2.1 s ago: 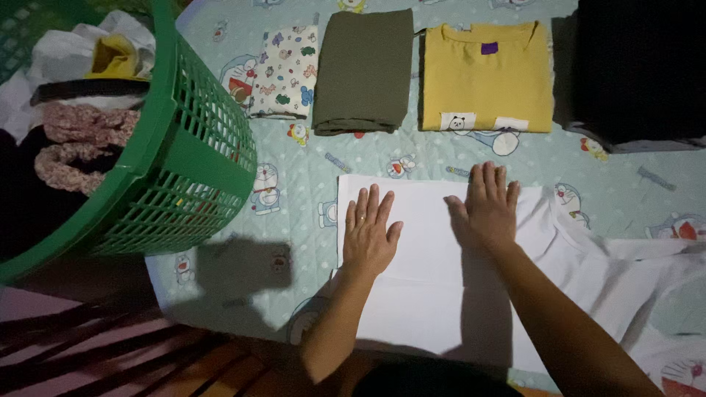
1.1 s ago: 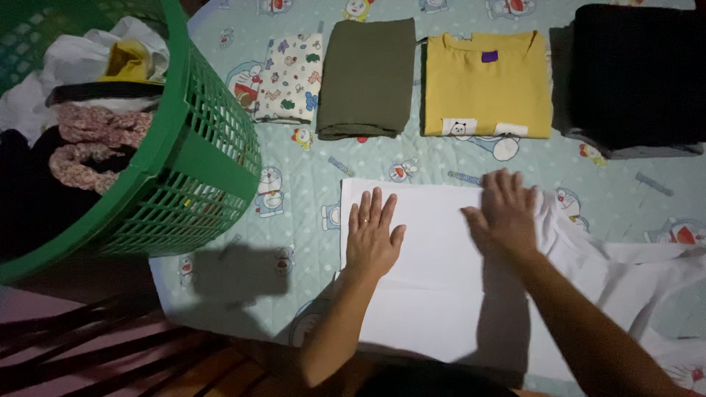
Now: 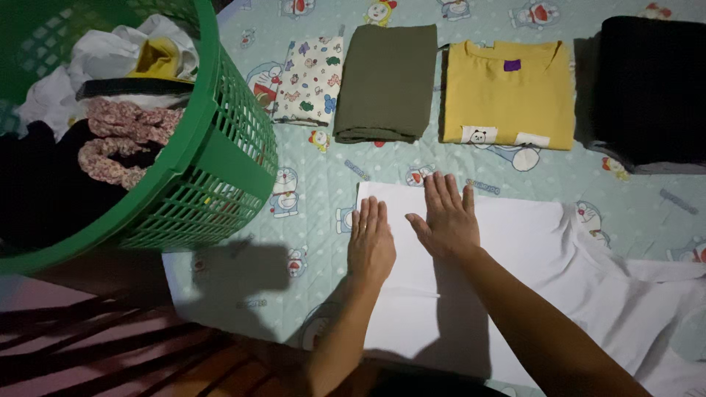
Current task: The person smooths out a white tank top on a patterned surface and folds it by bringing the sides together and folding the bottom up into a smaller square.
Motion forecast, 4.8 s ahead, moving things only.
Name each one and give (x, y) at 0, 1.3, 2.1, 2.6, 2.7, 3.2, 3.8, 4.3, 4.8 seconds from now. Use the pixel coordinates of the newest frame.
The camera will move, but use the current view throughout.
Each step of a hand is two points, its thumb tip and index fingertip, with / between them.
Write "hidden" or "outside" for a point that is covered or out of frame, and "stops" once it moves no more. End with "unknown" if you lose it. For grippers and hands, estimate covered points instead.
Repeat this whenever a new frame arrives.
white tank top: (523, 285) (523, 285) (580, 324) (590, 316) (594, 314) (595, 312) (648, 316) (644, 315) (640, 311)
left hand: (388, 227)/(380, 202) (479, 282)/(479, 242) (575, 279)/(572, 238) (601, 257)/(596, 217) (602, 256)/(599, 215) (600, 247)/(590, 207) (647, 260)/(658, 226) (638, 364)/(649, 328) (638, 372)/(641, 322)
right hand: (409, 216)/(431, 177) (486, 288)/(495, 248) (624, 314)/(624, 285) outside outside outside outside outside outside

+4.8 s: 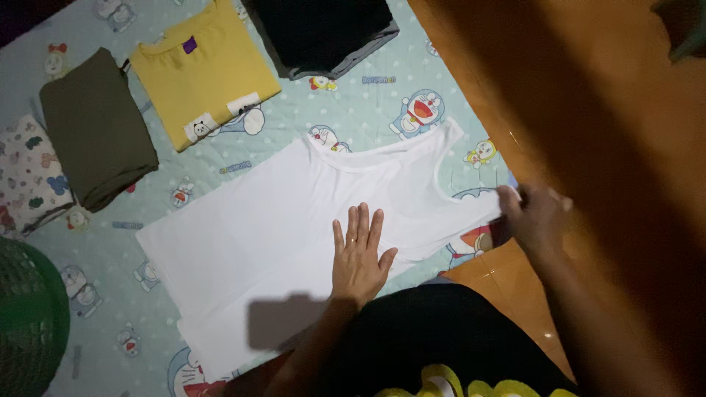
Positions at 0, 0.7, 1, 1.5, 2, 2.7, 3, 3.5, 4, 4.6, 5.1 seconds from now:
left hand: (396, 249)/(377, 211) (399, 249)/(386, 211) (397, 250)/(384, 213) (403, 247)/(388, 208) stops
right hand: (496, 190)/(509, 205) (464, 201)/(471, 183) (383, 257)/(383, 207) (427, 237)/(444, 187) (413, 258)/(402, 219) (478, 236)/(483, 205) (512, 204)/(522, 187) (493, 212)/(497, 196) (489, 219)/(485, 202) (494, 218)/(495, 201) (493, 225)/(486, 202)

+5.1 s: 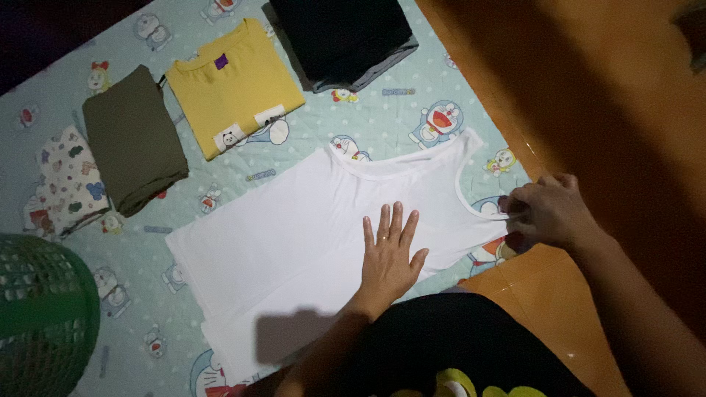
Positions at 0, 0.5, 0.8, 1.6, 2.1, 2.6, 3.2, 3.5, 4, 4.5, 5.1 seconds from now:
white tank top: (340, 233) (337, 235) (338, 234) (330, 239) (332, 242) stops
left hand: (426, 251)/(414, 212) (476, 266)/(484, 225) (491, 262)/(497, 222) (509, 214)/(502, 203) (523, 221)/(507, 218) (516, 217)/(516, 203) (521, 225)/(512, 219) (512, 218)/(509, 199) (511, 220)/(510, 207) (509, 215)/(512, 201) (517, 226)/(516, 217)
right hand: (517, 232)/(510, 209) (507, 229)/(504, 210) (524, 219)/(517, 196) (513, 219)/(528, 222) (518, 231)/(529, 232) (519, 230)/(529, 233) (520, 230)/(529, 232) (522, 227)/(530, 231) (516, 226)/(520, 233) (520, 228)/(523, 227) (520, 230)/(520, 229)

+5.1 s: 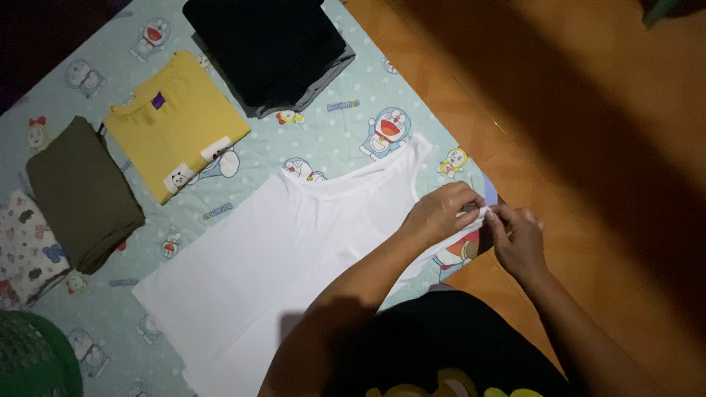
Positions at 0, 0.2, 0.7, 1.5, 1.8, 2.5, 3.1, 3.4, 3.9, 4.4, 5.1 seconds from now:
white tank top: (301, 260) (301, 260) (300, 263) (306, 256) (301, 270) (301, 270) (301, 270) (302, 274) (305, 272) (293, 302) (311, 325)
left hand: (480, 215)/(478, 207) (477, 210)/(477, 202) (453, 205)/(467, 189) (375, 237)/(380, 229) (299, 238)/(300, 225) (226, 275)/(192, 263) (173, 293)/(138, 284) (139, 297)/(120, 286) (133, 304)/(128, 301) (125, 356)/(119, 356) outside
right hand: (487, 216)/(487, 214) (485, 220)/(484, 219) (487, 214)/(496, 211) (470, 219)/(469, 202) (373, 247)/(354, 230) (268, 270)/(253, 228) (269, 223)/(263, 189) (285, 196)/(260, 183) (299, 169)/(307, 168) (305, 210)/(304, 210) (348, 282)/(341, 279)

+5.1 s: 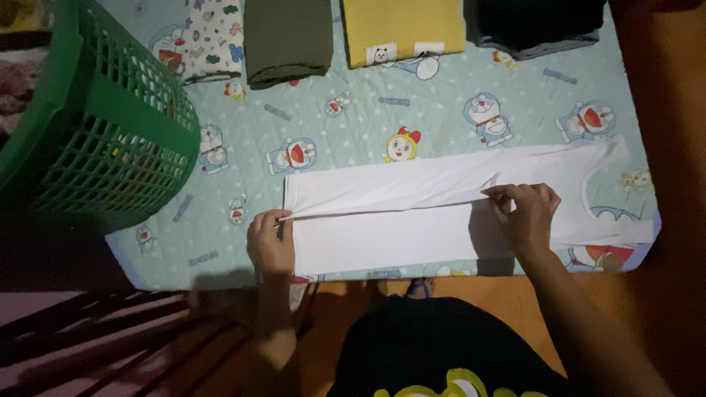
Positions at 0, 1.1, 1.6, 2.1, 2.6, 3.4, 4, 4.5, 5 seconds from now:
left hand: (289, 221)/(287, 215) (323, 214)/(332, 208) (388, 198)/(394, 184) (370, 200)/(361, 170) (290, 199)/(277, 179) (385, 217)/(367, 179) (395, 228)/(370, 176) (430, 207)/(445, 182) (485, 213)/(482, 173)
right hand: (492, 202)/(491, 195) (475, 201)/(470, 198) (403, 197)/(400, 190) (390, 201)/(397, 163) (389, 205)/(397, 163) (417, 255)/(403, 240) (423, 257)/(409, 225) (460, 238)/(462, 207) (493, 233)/(495, 212)

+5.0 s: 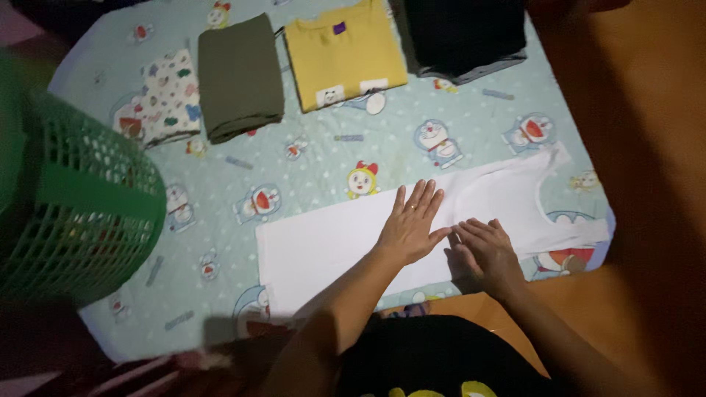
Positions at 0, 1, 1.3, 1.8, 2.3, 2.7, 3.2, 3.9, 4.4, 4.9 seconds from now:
left hand: (448, 229)/(440, 190) (469, 216)/(456, 176) (471, 215)/(457, 174) (470, 215)/(467, 176) (472, 213)/(469, 173) (470, 215)/(468, 174) (465, 246)/(450, 202) (466, 247)/(449, 203) (458, 250)/(445, 208) (338, 242)/(339, 211)
right hand: (459, 248)/(458, 226) (513, 160)/(507, 155) (520, 157)/(517, 151) (555, 154)/(568, 141) (560, 149)/(565, 146) (564, 169)/(579, 149) (594, 228)/(606, 227) (592, 226)/(613, 222) (531, 242)/(540, 221) (377, 248)/(369, 216)

